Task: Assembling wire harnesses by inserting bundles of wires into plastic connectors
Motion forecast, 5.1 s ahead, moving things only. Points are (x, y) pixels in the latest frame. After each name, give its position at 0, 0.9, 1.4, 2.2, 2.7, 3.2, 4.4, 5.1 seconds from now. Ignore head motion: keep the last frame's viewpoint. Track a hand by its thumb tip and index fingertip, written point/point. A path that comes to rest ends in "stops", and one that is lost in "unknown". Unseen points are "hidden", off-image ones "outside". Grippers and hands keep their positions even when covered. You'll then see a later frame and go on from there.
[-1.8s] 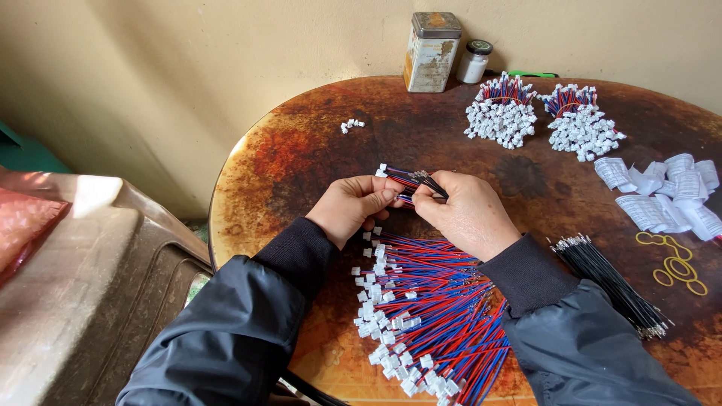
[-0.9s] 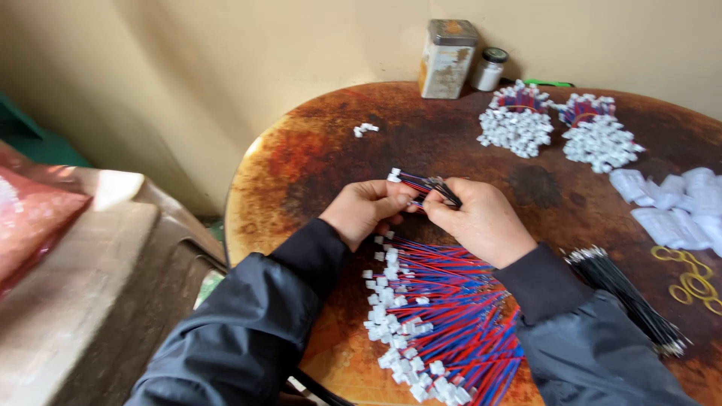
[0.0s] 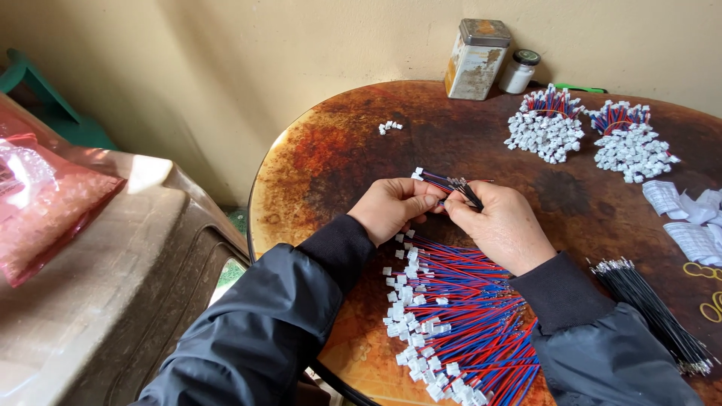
small bunch of black wires: (469, 195) (454, 205) (460, 206) (473, 201) (468, 201) (466, 202) (444, 200) (442, 212)
white connector with red and blue wires: hidden hidden (430, 235) (440, 217) (438, 213) (437, 211) (424, 215) hidden
left hand: (437, 199)/(442, 195) (412, 231)/(415, 215) (417, 229)/(420, 222) (425, 206)/(428, 204) (424, 204)/(429, 202) (426, 205)/(430, 201) (402, 235)/(408, 220) (422, 219)/(426, 214)
right hand: (453, 205)/(457, 213) (452, 214)/(451, 214) (448, 215)/(448, 222) (452, 206)/(453, 210) (453, 207)/(454, 210) (450, 209)/(452, 213) (445, 208)/(446, 220) (440, 221)/(440, 230)

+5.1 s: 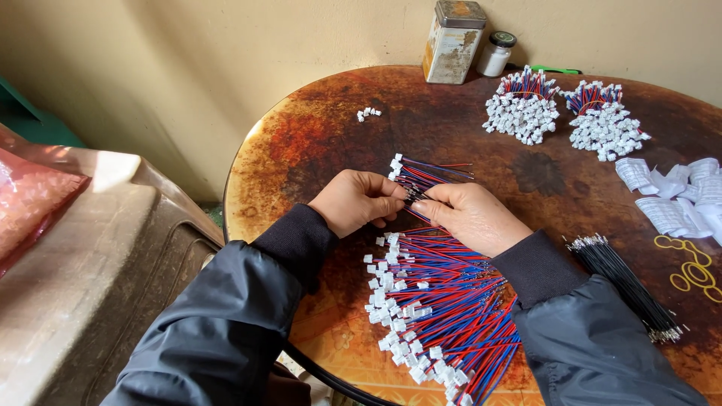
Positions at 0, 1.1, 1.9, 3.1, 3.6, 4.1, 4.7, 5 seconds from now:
small bunch of black wires: (421, 196) (439, 185) (434, 185) (430, 206) (423, 212) (431, 194) (437, 201) (435, 184)
white connector with red and blue wires: (415, 212) (412, 197) (413, 194) (410, 195) hidden hidden hidden hidden
white connector with red and blue wires: hidden hidden hidden hidden (402, 226) (405, 202) (414, 208) (420, 208)
left hand: (401, 205)/(405, 200) (402, 192)/(405, 182) (406, 192)/(407, 182) (406, 219)/(407, 213) (396, 208)/(400, 205) (381, 197)/(393, 187) (400, 200)/(404, 195) (400, 201)/(403, 196)
right hand: (419, 206)/(420, 215) (424, 190)/(423, 194) (420, 193)/(422, 198) (423, 210)/(423, 208) (419, 224)/(424, 227) (427, 204)/(429, 194) (429, 206)/(436, 205) (428, 190)/(426, 198)

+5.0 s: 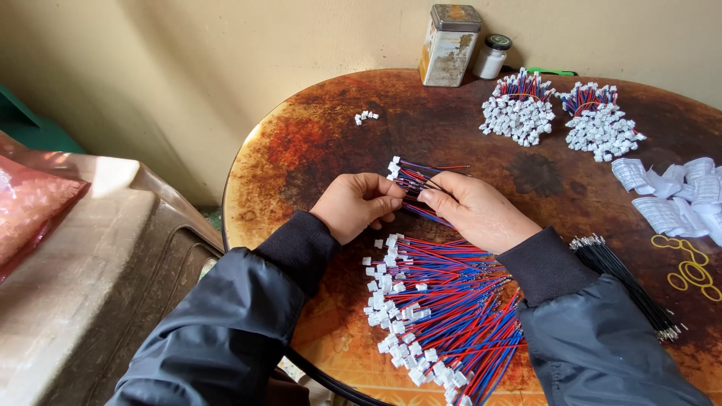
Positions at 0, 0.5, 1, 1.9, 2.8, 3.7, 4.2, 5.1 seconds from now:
small bunch of black wires: (432, 186) (434, 192) (443, 187) (439, 186) (435, 187) (424, 228) (440, 206) (446, 186)
white connector with red and blue wires: (417, 210) (420, 207) (414, 201) (410, 196) (411, 194) (411, 206) hidden hidden
white connector with red and blue wires: hidden hidden hidden hidden hidden (406, 248) (427, 227) (418, 201)
left hand: (398, 203)/(401, 198) (414, 199)/(412, 193) (402, 194)/(405, 187) (399, 186)/(402, 187) (405, 189)/(407, 188) (394, 187)/(398, 181) (408, 209)/(414, 201) (404, 193)/(408, 187)
right hand: (425, 192)/(423, 200) (425, 194)/(424, 206) (425, 195)/(426, 195) (423, 194)/(425, 197) (418, 190)/(424, 194) (408, 248)/(433, 246) (421, 214)/(432, 224) (425, 192)/(426, 194)

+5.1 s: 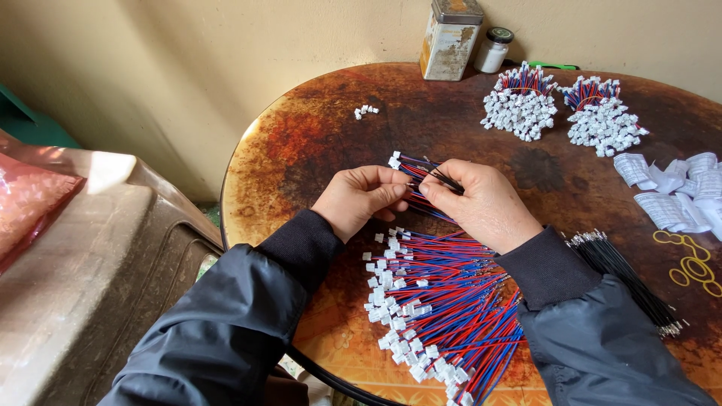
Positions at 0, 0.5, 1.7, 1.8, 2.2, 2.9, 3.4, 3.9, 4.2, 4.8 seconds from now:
small bunch of black wires: (447, 182) (448, 179) (439, 178) (436, 179) (451, 153) (423, 224) (443, 192) (439, 186) (447, 183) (447, 184)
white connector with red and blue wires: hidden hidden hidden hidden hidden (410, 239) (422, 207) (421, 199) (420, 196) (416, 192)
left hand: (404, 189)/(408, 183) (403, 186)/(408, 182) (405, 182)/(411, 178) (406, 183)/(411, 179) (391, 181)/(395, 178) (391, 186)/(402, 181) (407, 194)/(412, 191) (410, 190)/(412, 188) stops
right hand: (425, 188)/(427, 190) (427, 189)/(430, 188) (420, 185)/(425, 189) (422, 185)/(425, 190) (442, 153)/(446, 171) (418, 235)/(431, 239) (425, 195)/(424, 199) (428, 192)/(426, 194) (427, 188)/(427, 189) (427, 183)/(429, 187)

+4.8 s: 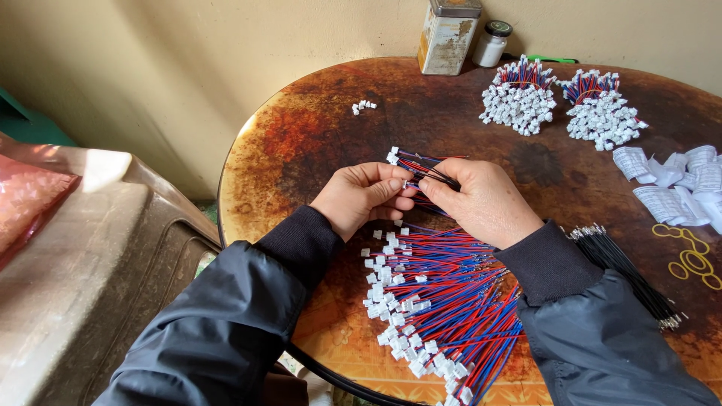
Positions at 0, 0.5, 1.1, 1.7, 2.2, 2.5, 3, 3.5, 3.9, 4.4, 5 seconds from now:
small bunch of black wires: (444, 178) (441, 178) (435, 181) (417, 197) (434, 200) (438, 185) (449, 174) (444, 179) (443, 178) (443, 180) (434, 187)
white connector with red and blue wires: (414, 187) (413, 187) (413, 189) (402, 196) hidden hidden hidden hidden hidden hidden hidden
white connector with red and blue wires: hidden hidden hidden hidden (413, 206) (418, 201) (415, 196) (410, 188) stops
left hand: (404, 181)/(410, 179) (404, 182)/(411, 179) (408, 185)/(414, 183) (389, 176)/(392, 165) (404, 205)/(411, 192) (403, 194)/(408, 188) (396, 184)/(404, 179) (399, 181)/(406, 181) stops
right hand: (424, 178)/(426, 181) (422, 179)/(426, 184) (421, 184)/(423, 187) (422, 202)/(419, 201) (427, 212)/(431, 211) (426, 188)/(422, 190) (431, 180)/(431, 183) (425, 185)/(427, 188) (426, 186)/(427, 190) (426, 184)/(429, 192) (420, 186)/(420, 195)

